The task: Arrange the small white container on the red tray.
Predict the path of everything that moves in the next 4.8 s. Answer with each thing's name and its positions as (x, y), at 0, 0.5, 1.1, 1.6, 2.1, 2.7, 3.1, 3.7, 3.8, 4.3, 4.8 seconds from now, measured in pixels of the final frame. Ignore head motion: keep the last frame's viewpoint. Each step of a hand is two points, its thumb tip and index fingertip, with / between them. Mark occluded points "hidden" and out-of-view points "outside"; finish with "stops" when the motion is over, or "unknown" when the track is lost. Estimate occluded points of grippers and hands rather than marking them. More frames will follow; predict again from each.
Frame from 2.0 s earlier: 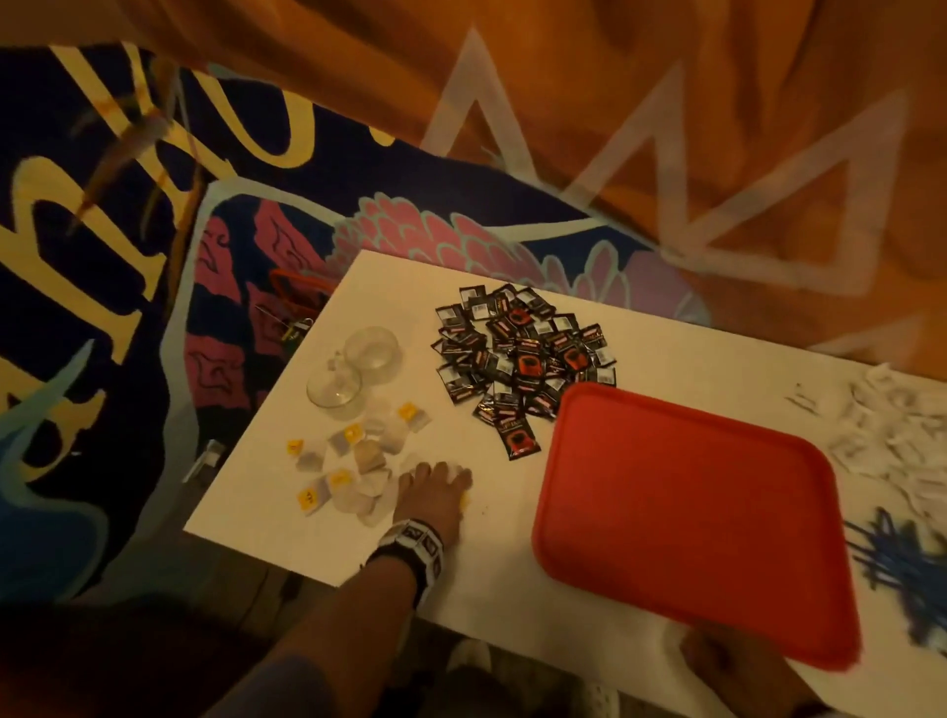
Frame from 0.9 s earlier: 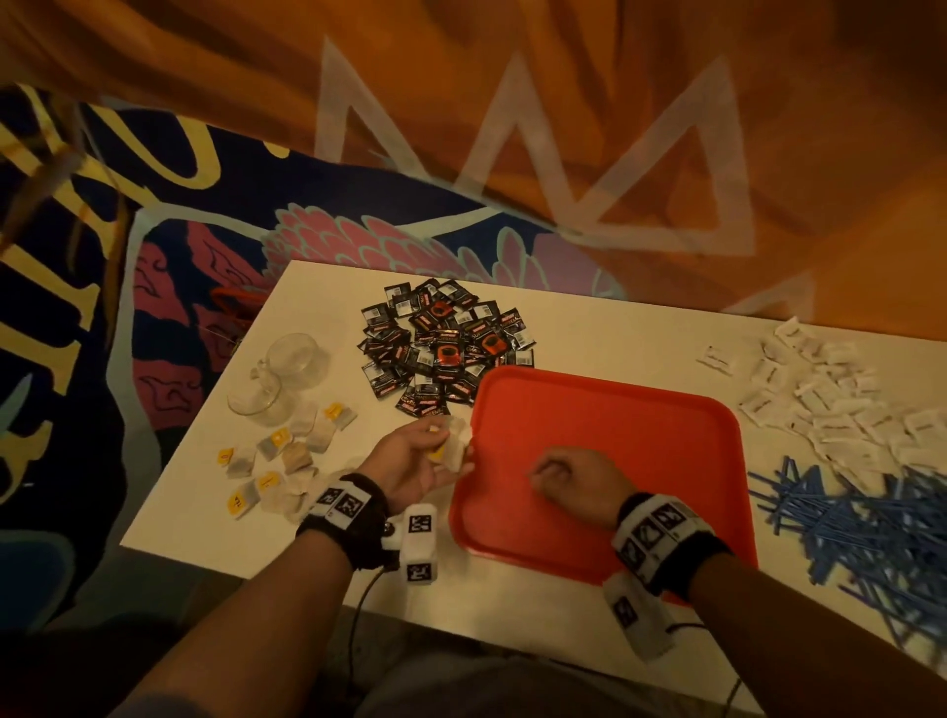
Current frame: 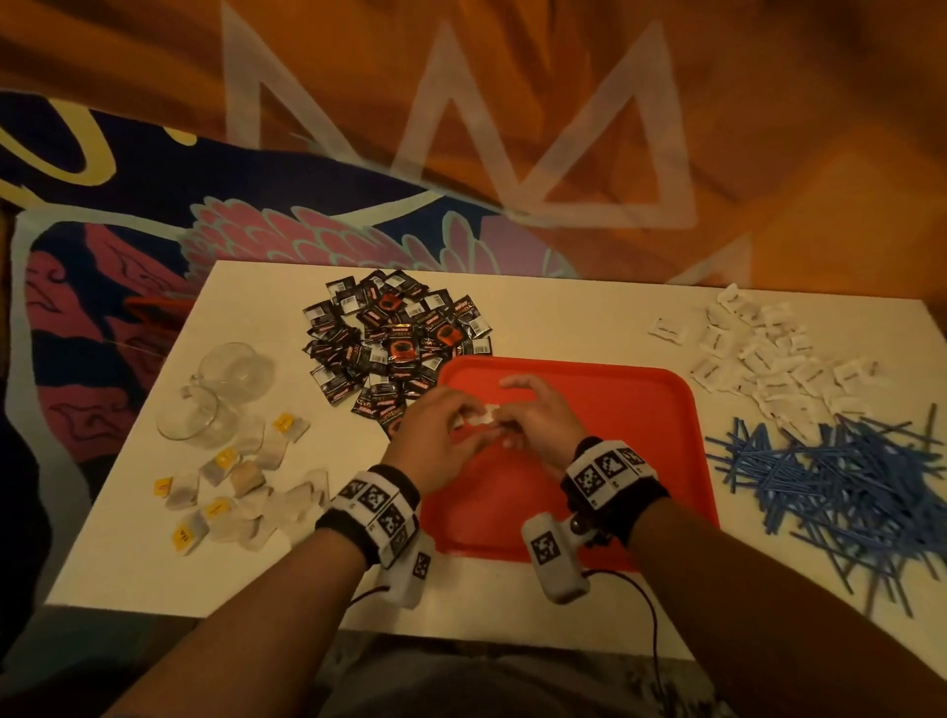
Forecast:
white tea bag: (487, 415) (485, 390) (465, 369) (460, 356) (460, 346) stops
tea bag with yellow tag: (454, 426) (448, 387) (385, 397) (350, 418) (395, 408) (456, 368) (459, 361) (459, 361) (459, 362) (492, 368) (487, 365)
left hand: (491, 433)/(483, 414) (477, 386)/(476, 390) (401, 391)/(409, 389) (366, 414)/(374, 405) (385, 402)/(403, 384) (457, 365)/(466, 323) (447, 355)/(450, 346) (449, 351)/(452, 346) (450, 353)/(452, 346) (391, 383)/(398, 373) (377, 390)/(382, 382)
right hand: (494, 415)/(496, 386) (485, 404)/(487, 405) (482, 380)/(476, 382) (475, 368)/(476, 370) (479, 376)/(472, 374) (467, 377)/(466, 375) (478, 370)/(479, 368) (451, 367)/(453, 376) (451, 371)/(454, 380) (502, 371)/(500, 369) (494, 366)/(499, 366)

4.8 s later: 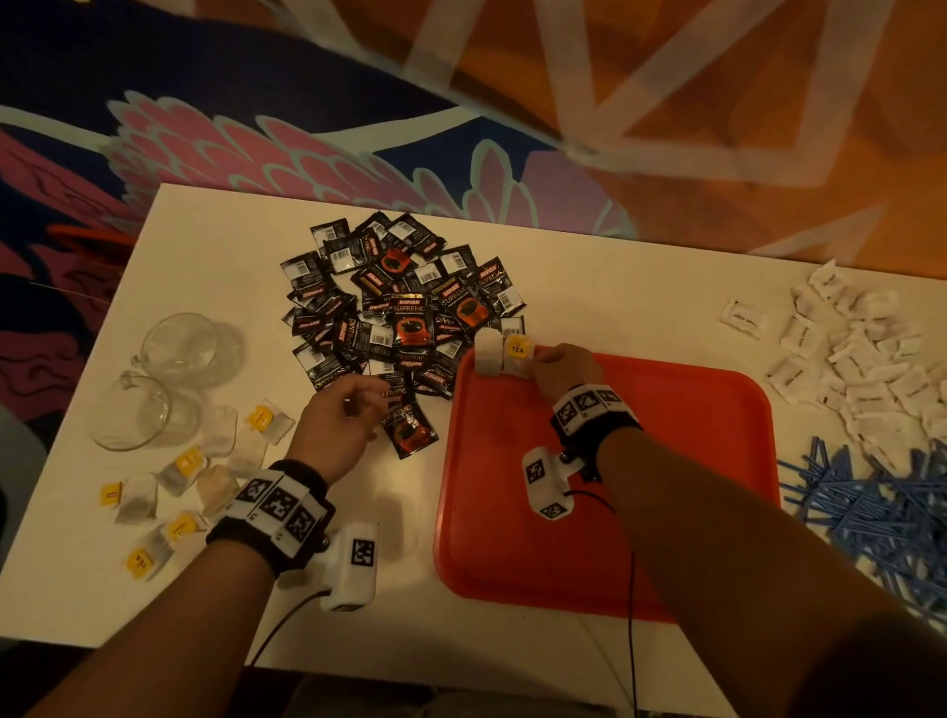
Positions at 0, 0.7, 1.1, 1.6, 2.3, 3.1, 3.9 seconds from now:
left hand: (381, 394)/(388, 388) (472, 408)/(488, 360) (478, 417)/(499, 357) (455, 412)/(469, 373) (313, 586)/(314, 563) (316, 545)/(325, 523) (343, 494)/(348, 466)
right hand: (528, 358)/(533, 354) (533, 387)/(523, 360) (528, 394)/(512, 366) (527, 395)/(524, 363) (412, 512)/(404, 515) (411, 534)/(410, 533) (371, 466)/(374, 443)

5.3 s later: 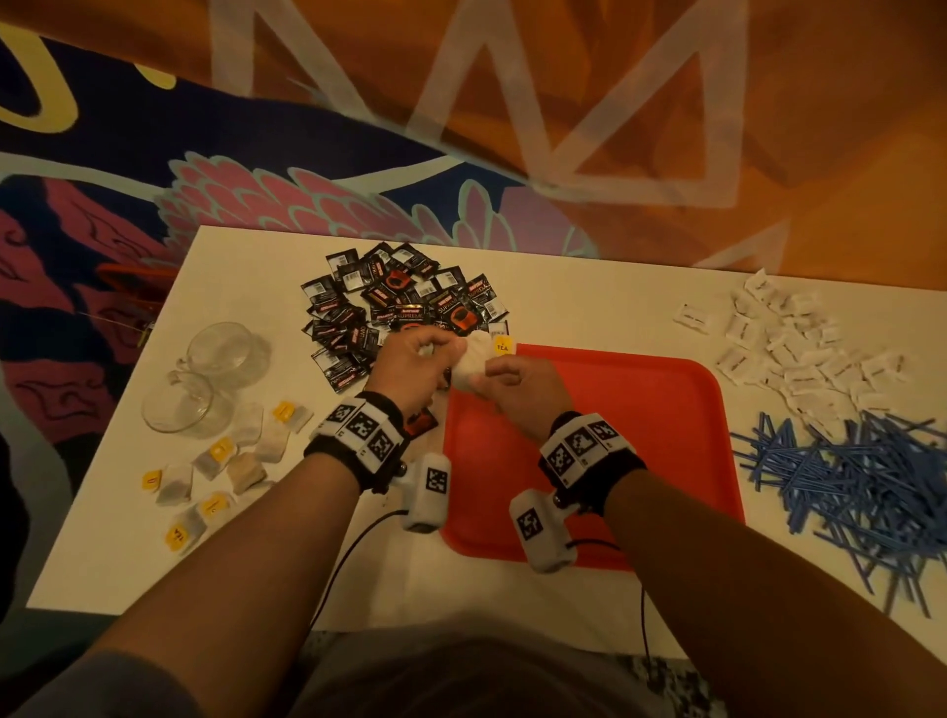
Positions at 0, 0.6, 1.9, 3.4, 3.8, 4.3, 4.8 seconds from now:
white tea bag: hidden hidden (419, 388) (482, 382) (476, 369) (509, 378) (500, 374)
left hand: (459, 340)/(465, 344) (405, 373)/(410, 379) (424, 359)/(439, 365) (445, 358)/(458, 372) (462, 343)/(467, 345) (444, 359)/(450, 366) (416, 368)/(425, 371)
right hand: (470, 377)/(475, 375) (499, 377)/(493, 376) (455, 378)/(437, 374) (494, 371)/(488, 364) (484, 373)/(485, 363) (518, 385)/(516, 381) (511, 376)/(509, 374)

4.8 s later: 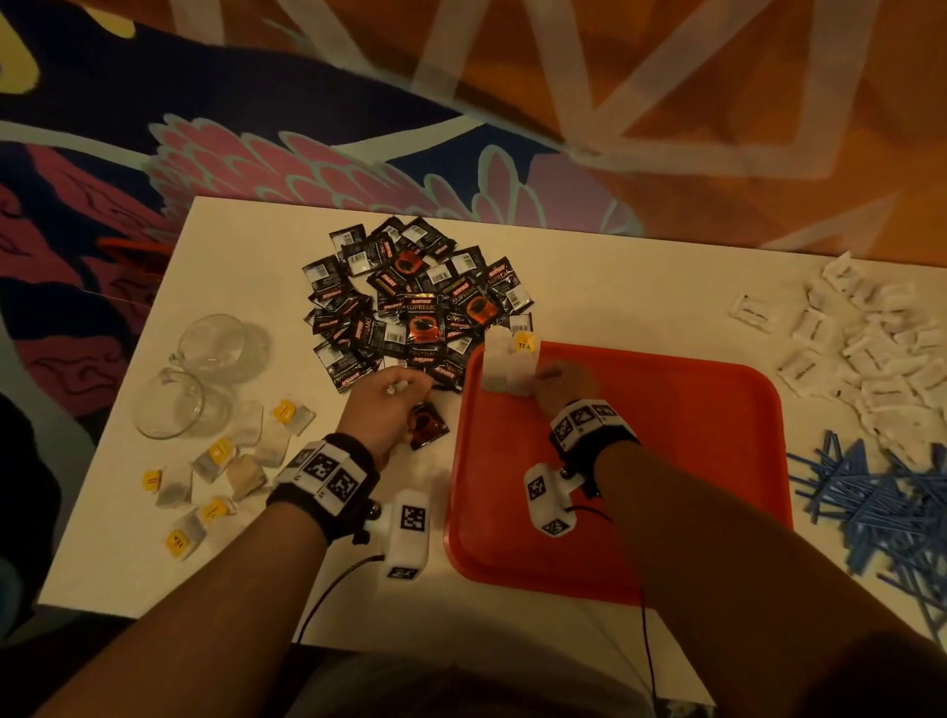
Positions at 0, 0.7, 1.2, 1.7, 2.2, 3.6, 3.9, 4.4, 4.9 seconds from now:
white tea bag: hidden (438, 394) (474, 375) (500, 376) (475, 385) (492, 396) stops
left hand: (422, 378)/(432, 382) (413, 342)/(454, 365) (449, 352)/(495, 388) (480, 384)/(481, 381) (470, 368)/(470, 369) (403, 351)/(443, 381) (412, 342)/(477, 372) (451, 359)/(490, 389) (474, 387)/(478, 388)
right hand: (533, 379)/(530, 375) (511, 379)/(515, 372) (491, 383)/(493, 385) (496, 412)/(507, 376) (477, 408)/(483, 403) (487, 410)/(483, 407) (456, 445)/(436, 416) (499, 399)/(504, 400) (510, 414)/(520, 405)

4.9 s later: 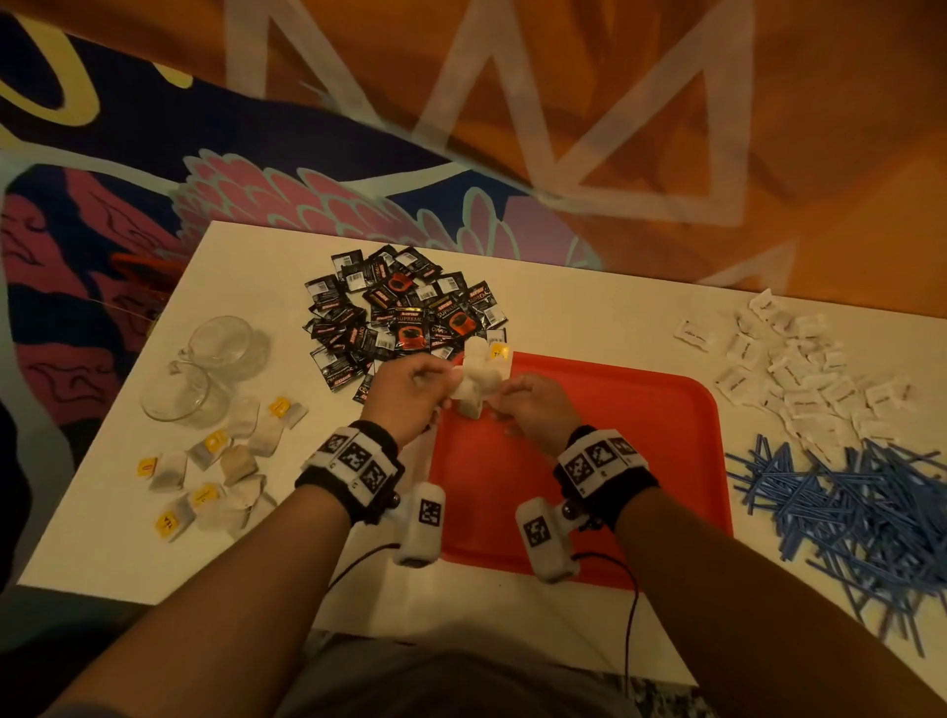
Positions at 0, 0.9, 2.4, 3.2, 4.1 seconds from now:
white tea bag: (475, 382) (473, 371) (497, 377) (491, 400) (492, 398)
left hand: (454, 372)/(458, 372) (468, 351)/(469, 354) (467, 353)/(470, 351) (461, 431)/(470, 404) (447, 349)/(464, 370)
right hand: (484, 398)/(492, 392) (476, 384)/(477, 360) (490, 390)/(499, 397) (488, 410)/(497, 417) (488, 388)/(490, 383)

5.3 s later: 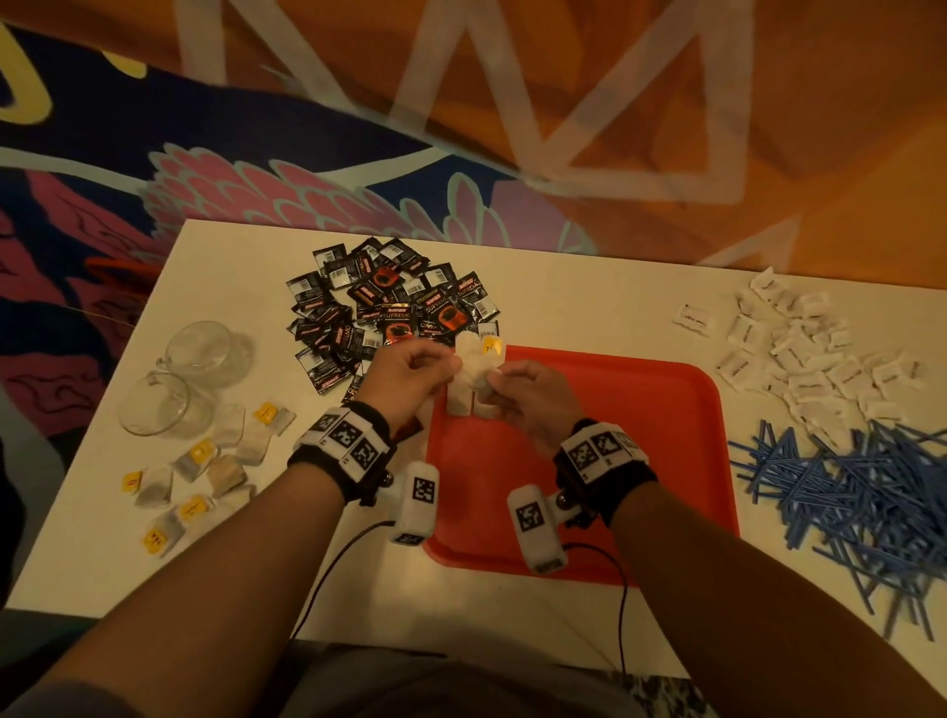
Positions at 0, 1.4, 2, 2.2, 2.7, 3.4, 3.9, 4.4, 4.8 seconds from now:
white tea bag: (473, 370) (462, 413) (460, 412) (459, 411) (452, 410) (452, 410) (452, 410) (452, 410) hidden
tan tea bag: (226, 474) (226, 474) (226, 474) (226, 474) (226, 474) hidden hidden (375, 416) hidden
bunch of white tea bags: (234, 500) (234, 500) (234, 500) (234, 500) (234, 500) (239, 490) (317, 516) (318, 459) (357, 430)
left hand: (455, 364)/(455, 359) (460, 393)/(457, 390) (453, 396)/(454, 387) (451, 400)/(451, 389) (332, 445)/(322, 425) (301, 531)/(272, 475) (326, 522)/(324, 505) (318, 463)/(325, 416) (356, 425)/(377, 393)
right hand: (489, 377)/(489, 375) (468, 424)/(469, 431) (498, 407)/(505, 397) (496, 402)/(507, 393) (442, 423)/(446, 410) (387, 481)/(392, 468) (391, 490)/(393, 484) (378, 442)/(369, 431) (380, 397)/(388, 390)

